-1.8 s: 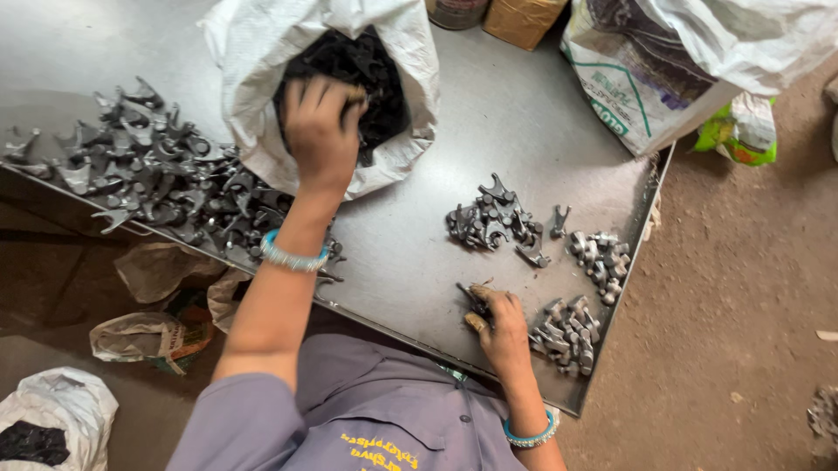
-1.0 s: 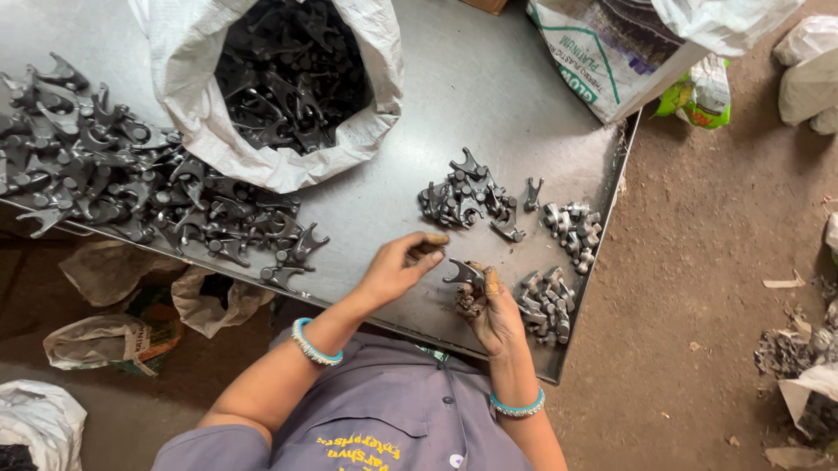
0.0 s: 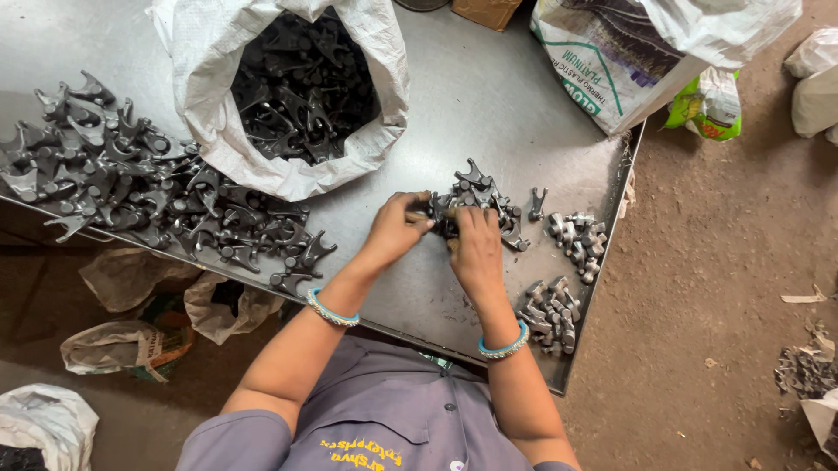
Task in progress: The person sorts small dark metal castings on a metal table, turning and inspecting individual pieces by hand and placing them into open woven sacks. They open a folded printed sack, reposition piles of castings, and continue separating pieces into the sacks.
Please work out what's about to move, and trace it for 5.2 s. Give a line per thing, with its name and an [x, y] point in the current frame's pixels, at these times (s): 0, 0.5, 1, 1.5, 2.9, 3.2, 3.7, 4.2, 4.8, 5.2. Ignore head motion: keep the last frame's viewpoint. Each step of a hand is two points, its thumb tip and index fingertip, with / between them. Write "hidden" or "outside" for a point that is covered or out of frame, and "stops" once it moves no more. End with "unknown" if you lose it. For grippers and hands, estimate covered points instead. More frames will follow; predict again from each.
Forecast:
small dark metal fork casting: [453, 225] [494, 258] [473, 264] [472, 272] hidden hidden hidden hidden hidden hidden
small dark metal fork casting: hidden hidden hidden hidden [494, 271] [489, 269] [496, 272] [482, 271] [423, 254] hidden
small dark metal fork casting: hidden hidden hidden hidden [475, 233] [475, 233] [475, 233] [475, 233] [467, 232] [484, 259]
left hand: [430, 223]/[428, 196] [450, 231]/[452, 208] [458, 253]/[455, 250] [458, 248]/[459, 255] [464, 257]/[462, 253] [471, 264]/[461, 257] [457, 242]/[455, 252] [464, 264]/[461, 263] [430, 222]/[438, 230] [466, 255]/[463, 256]
right hand: [455, 241]/[451, 212] [489, 273]/[512, 251] [490, 274]/[502, 248] [498, 270]/[483, 262] [515, 266]/[501, 264] [508, 273]/[503, 267] [516, 273]/[506, 267] [500, 268]/[491, 262] [472, 241]/[462, 221] [492, 268]/[503, 240]

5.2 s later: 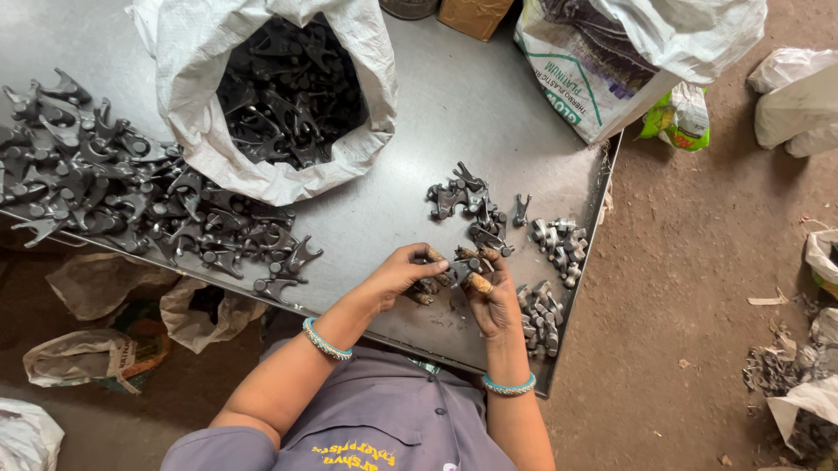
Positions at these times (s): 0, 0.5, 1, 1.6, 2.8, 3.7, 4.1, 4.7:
small dark metal fork casting: [466, 266] [459, 264] [372, 128] hidden hidden hidden hidden hidden
small dark metal fork casting: hidden hidden [466, 240] [463, 262] hidden hidden hidden hidden
small dark metal fork casting: hidden hidden hidden hidden [483, 221] [477, 271] [459, 280] [422, 236]
small dark metal fork casting: hidden hidden hidden hidden hidden [493, 245] [493, 245] [485, 268]
left hand: [448, 262]/[445, 262] [442, 252]/[448, 263] [340, 92]/[370, 99] [419, 214]/[418, 198] [453, 202]/[449, 201] [411, 211]/[422, 173] [439, 246]/[447, 256] [433, 211]/[442, 207]
right hand: [474, 274]/[484, 247] [465, 263]/[465, 248] [458, 252]/[465, 232] [472, 278]/[490, 253] [470, 232]/[495, 208] [501, 279]/[486, 268] [486, 272]/[476, 264] [473, 271]/[484, 261]

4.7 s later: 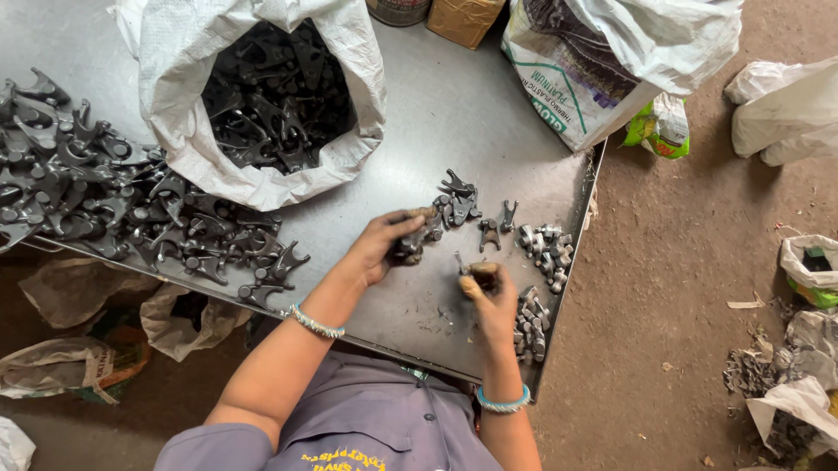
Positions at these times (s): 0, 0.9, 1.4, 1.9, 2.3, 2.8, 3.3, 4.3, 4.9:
small dark metal fork casting: [474, 275] [420, 280] hidden hidden hidden hidden hidden hidden hidden
small dark metal fork casting: [490, 234] [488, 232] [471, 283] [467, 282] [461, 276] [413, 278] hidden hidden hidden
small dark metal fork casting: hidden hidden hidden hidden hidden hidden [458, 254] [451, 277] [391, 231]
left hand: [422, 219]/[431, 215] [429, 253]/[444, 258] [438, 279]/[439, 275] [446, 274]/[443, 283] [444, 261]/[451, 281] [430, 246]/[435, 247] [243, 69]/[272, 50] [443, 266]/[444, 264] [387, 209]/[391, 211]
right hand: [461, 278]/[473, 268] [471, 238]/[491, 214] [482, 300]/[496, 272] [478, 293]/[484, 266] [476, 282]/[472, 269] [451, 246]/[456, 231] [446, 260]/[464, 247] [471, 277]/[461, 270] [419, 240]/[442, 216]

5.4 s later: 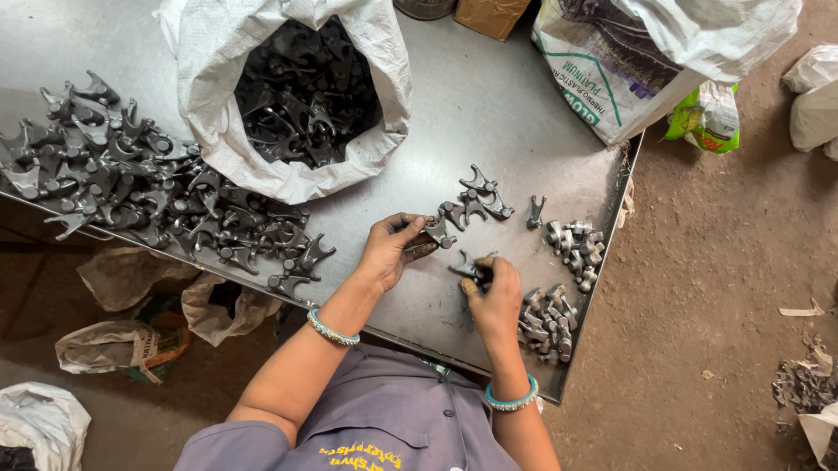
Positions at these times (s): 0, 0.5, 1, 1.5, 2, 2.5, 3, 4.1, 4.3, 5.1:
small dark metal fork casting: [429, 235] [346, 233] [339, 224] [332, 215] stops
small dark metal fork casting: [470, 270] [470, 277] [476, 282] [466, 287] [471, 286] [473, 286] [455, 209] hidden hidden hidden
small dark metal fork casting: [453, 213] [453, 213] [453, 213] [453, 213] [453, 213] [453, 213] hidden [446, 279] [435, 265] hidden
small dark metal fork casting: [471, 204] [471, 204] [471, 204] [471, 204] [471, 204] [471, 204] [471, 204] [471, 204] [457, 242] [496, 275]
small dark metal fork casting: [498, 207] [498, 207] [498, 207] [498, 207] [498, 207] [498, 207] [499, 210] [474, 245] stops
left hand: [421, 216]/[427, 219] [349, 223]/[347, 220] [296, 210]/[289, 199] [453, 267]/[459, 266] [457, 265]/[455, 274] [461, 267]/[457, 276] [475, 224]/[471, 187] [442, 240]/[461, 264] [431, 228]/[453, 255] [471, 268]/[464, 267]
right hand: [464, 281]/[481, 265] [463, 287]/[481, 268] [472, 295]/[496, 276] [467, 303]/[493, 280] [495, 282]/[486, 275] [497, 280]/[480, 279] [487, 221]/[504, 202] [471, 269]/[471, 265] [467, 253]/[476, 224] [508, 286]/[512, 262]

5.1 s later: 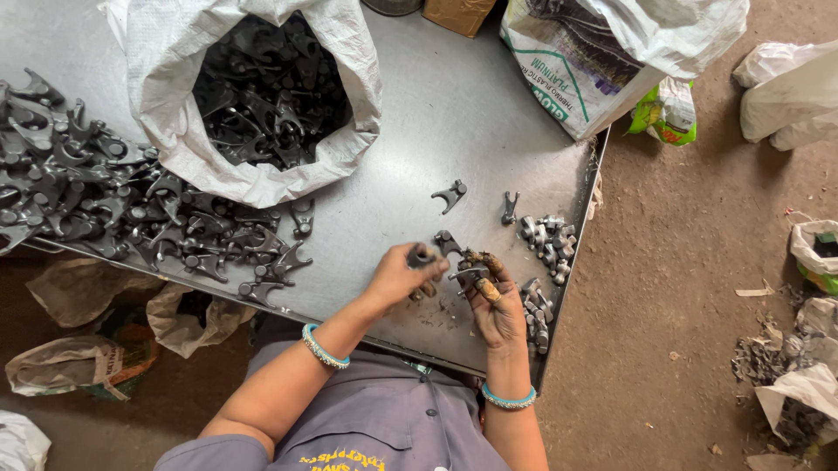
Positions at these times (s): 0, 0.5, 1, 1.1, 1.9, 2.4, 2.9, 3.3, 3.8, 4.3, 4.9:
small dark metal fork casting: [449, 196] [449, 196] [449, 196] [449, 196] [449, 196] [445, 193] [457, 232] [445, 247] [451, 262] [442, 273] [380, 204]
small dark metal fork casting: [470, 271] [422, 267] hidden hidden hidden hidden hidden hidden hidden hidden hidden
small dark metal fork casting: [446, 243] [446, 243] [455, 249] [457, 254] [453, 250] [364, 175] hidden hidden hidden hidden hidden
left hand: [445, 265]/[439, 264] [415, 228]/[432, 252] [424, 243]/[416, 229] [432, 244]/[429, 231] [440, 238]/[434, 241] [336, 129]/[362, 131] [357, 142]/[323, 102] [428, 225]/[426, 212] [442, 251]/[449, 237] [433, 247]/[436, 245] [381, 201]/[378, 188]
right hand: [482, 281]/[485, 257] [440, 272]/[445, 257] [460, 258]/[475, 231] [471, 264]/[484, 233] [472, 251]/[462, 242] [452, 213]/[448, 177] [445, 238]/[472, 213] [439, 254]/[457, 228] [475, 262]/[464, 255] [472, 263]/[458, 260] [482, 232]/[508, 213]

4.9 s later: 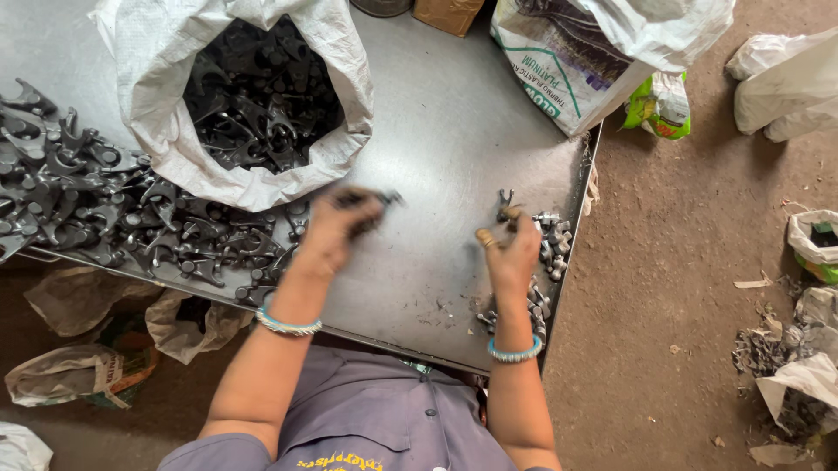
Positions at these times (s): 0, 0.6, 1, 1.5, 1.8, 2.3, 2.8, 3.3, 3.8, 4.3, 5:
small dark metal fork casting: [505, 205] [462, 247] [444, 254] [438, 253] [436, 255] [435, 255] [437, 255] [439, 263] [434, 268] [437, 284] [461, 289]
left hand: [377, 203]/[374, 190] [417, 235]/[418, 214] [435, 242]/[441, 234] [434, 250]/[433, 233] [442, 262]/[433, 228] [429, 257]/[425, 228] [430, 259]/[422, 224] [432, 266]/[428, 229] [436, 275]/[425, 223] [429, 277]/[458, 239] [395, 236]/[403, 219]
right hand: [478, 232]/[504, 212] [458, 265]/[478, 239] [473, 260]/[458, 248] [465, 261]/[453, 249] [461, 265]/[453, 253] [456, 265]/[449, 252] [449, 269]/[448, 259] [438, 278]/[446, 272] [436, 287]/[440, 279] [450, 282]/[444, 275] [493, 291]/[475, 282]

